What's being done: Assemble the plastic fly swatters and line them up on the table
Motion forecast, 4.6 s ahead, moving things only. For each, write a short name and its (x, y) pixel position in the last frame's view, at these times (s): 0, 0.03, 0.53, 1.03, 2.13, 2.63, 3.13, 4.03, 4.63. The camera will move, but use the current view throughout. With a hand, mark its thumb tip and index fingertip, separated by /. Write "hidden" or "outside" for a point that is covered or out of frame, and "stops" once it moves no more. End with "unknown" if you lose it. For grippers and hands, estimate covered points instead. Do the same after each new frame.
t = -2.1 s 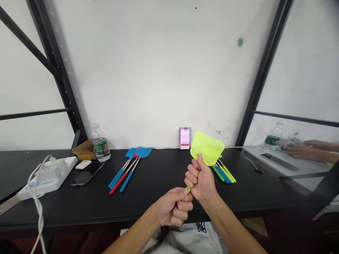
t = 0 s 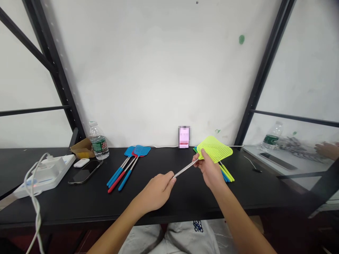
neon yellow mesh swatter head: (215, 150) (215, 150) (211, 151) (192, 164) (197, 158) (186, 161) (193, 153) (193, 156) (186, 158)
metal swatter handle with yellow grip: (175, 176) (175, 176) (171, 175) (149, 190) (147, 185) (150, 186) (150, 186) (149, 187) (147, 184)
left hand: (175, 179)/(171, 188) (175, 179)/(170, 188) (172, 177)/(168, 187) (174, 175)/(174, 179) (170, 174)/(168, 178) (173, 177)/(171, 181) (172, 176)/(171, 179) (172, 177)/(171, 180) (169, 173)/(170, 174)
right hand: (201, 149)/(197, 157) (201, 149)/(197, 156) (198, 151)/(194, 158) (177, 164)/(177, 176) (188, 164)/(195, 171) (191, 162)/(194, 171) (195, 158)/(196, 159) (191, 158)/(188, 162) (182, 164)/(180, 166)

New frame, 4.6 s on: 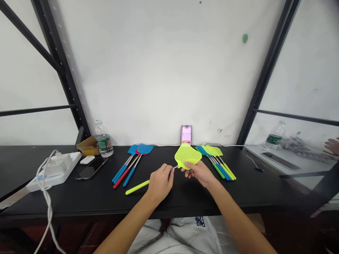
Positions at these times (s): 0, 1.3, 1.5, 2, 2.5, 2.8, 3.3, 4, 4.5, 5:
neon yellow mesh swatter head: (188, 156) (189, 154) (189, 154) (189, 154) (189, 154) (188, 155) (187, 156) (201, 146) (206, 150) (213, 148)
metal swatter handle with yellow grip: (151, 181) (150, 181) (150, 181) (149, 180) (149, 181) (148, 180) (149, 180) (170, 170) (172, 172) (176, 171)
left hand: (172, 170)/(172, 172) (171, 169)/(171, 170) (171, 169)/(171, 169) (170, 169)/(171, 169) (170, 168)/(170, 169) (170, 168)/(171, 168) (169, 169)/(170, 168) (172, 171)/(173, 165) (175, 173)/(172, 178) (176, 174)/(173, 179)
right hand: (185, 162)/(183, 164) (186, 161)/(182, 163) (186, 161)/(182, 163) (185, 163)/(181, 167) (184, 163)/(178, 167) (183, 164)/(178, 168) (181, 165)/(177, 171) (189, 155)/(185, 157) (184, 158)/(181, 166) (193, 153)/(190, 161)

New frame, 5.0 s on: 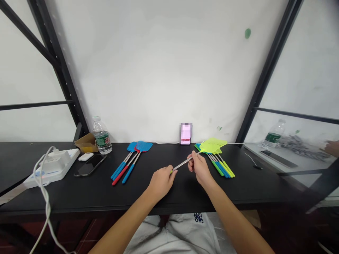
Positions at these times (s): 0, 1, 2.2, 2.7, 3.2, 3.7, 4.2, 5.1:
neon yellow mesh swatter head: (213, 145) (218, 149) (205, 148) (206, 147) (213, 146) (209, 146) (219, 152) (235, 163)
left hand: (175, 171)/(173, 176) (168, 168)/(171, 170) (176, 172)/(175, 173) (176, 172)/(176, 174) (176, 171)/(175, 175) (175, 171)/(175, 174) (175, 170)/(175, 174) (168, 168)/(168, 173)
right hand: (193, 150)/(190, 158) (199, 149)/(195, 156) (186, 154)/(183, 162) (191, 151)/(187, 159) (197, 149)/(194, 156) (193, 151)/(189, 157) unknown

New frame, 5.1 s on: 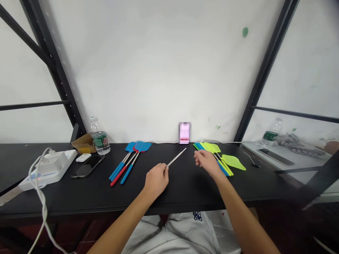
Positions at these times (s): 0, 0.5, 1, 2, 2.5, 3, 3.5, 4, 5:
neon yellow mesh swatter head: (233, 162) (230, 159) (228, 150) (200, 163) (200, 163) (200, 163) (200, 164) (199, 159) (204, 150)
metal swatter handle with yellow grip: (168, 165) (170, 165) (169, 165) (159, 169) (160, 170) (160, 170) (160, 171) (160, 169) (165, 171)
left hand: (167, 167)/(166, 172) (167, 168)/(167, 173) (167, 168)/(167, 173) (156, 170)/(156, 174) (156, 171)/(156, 175) (156, 172)/(156, 177) (157, 173)/(157, 177) (156, 171)/(158, 175) (163, 173)/(164, 178)
right hand: (196, 152)/(196, 157) (233, 165)/(232, 158) (234, 148)/(235, 149) (201, 150)/(200, 155) (200, 151)/(199, 155) unknown

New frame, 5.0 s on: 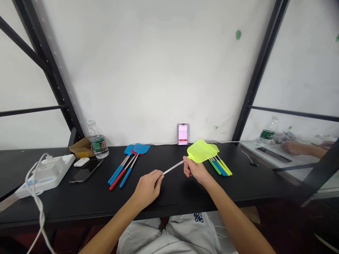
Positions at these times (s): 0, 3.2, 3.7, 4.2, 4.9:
neon yellow mesh swatter head: (202, 151) hidden hidden (192, 157) (165, 143)
metal swatter handle with yellow grip: (164, 174) (158, 171) (158, 172) (158, 173) (148, 164)
left hand: (163, 176)/(164, 180) (155, 174)/(157, 176) (155, 175)/(157, 177) (155, 175)/(157, 176) (149, 166)/(149, 172)

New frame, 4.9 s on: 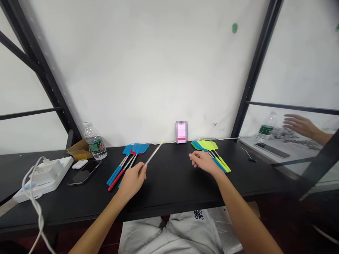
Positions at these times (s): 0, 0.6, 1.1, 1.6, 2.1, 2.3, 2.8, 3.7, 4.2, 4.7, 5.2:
neon yellow mesh swatter head: (162, 143) (146, 145) stops
metal swatter handle with yellow grip: (145, 164) (133, 164) (134, 166) (132, 171) stops
neon yellow fly swatter: (218, 155) (218, 155) (219, 155) (227, 151) (188, 144) (174, 155) (179, 162) (182, 170) (183, 172) (182, 170) (190, 164)
left hand: (147, 166)/(147, 172) (136, 165)/(133, 169) (136, 167)/(133, 169) (154, 163)/(152, 169) (172, 177)/(170, 180) (173, 178)/(171, 171) (170, 175)/(170, 175) (172, 177)/(173, 180) (175, 178)/(168, 189) (174, 176)/(166, 187) (181, 178)/(182, 183)
right hand: (190, 155)/(192, 161) (223, 152)/(225, 155) (220, 159)/(224, 160) (228, 155)/(230, 156) (188, 150)/(188, 152) (173, 161)/(176, 164) (170, 163)/(174, 174) (169, 169)/(179, 178) unknown

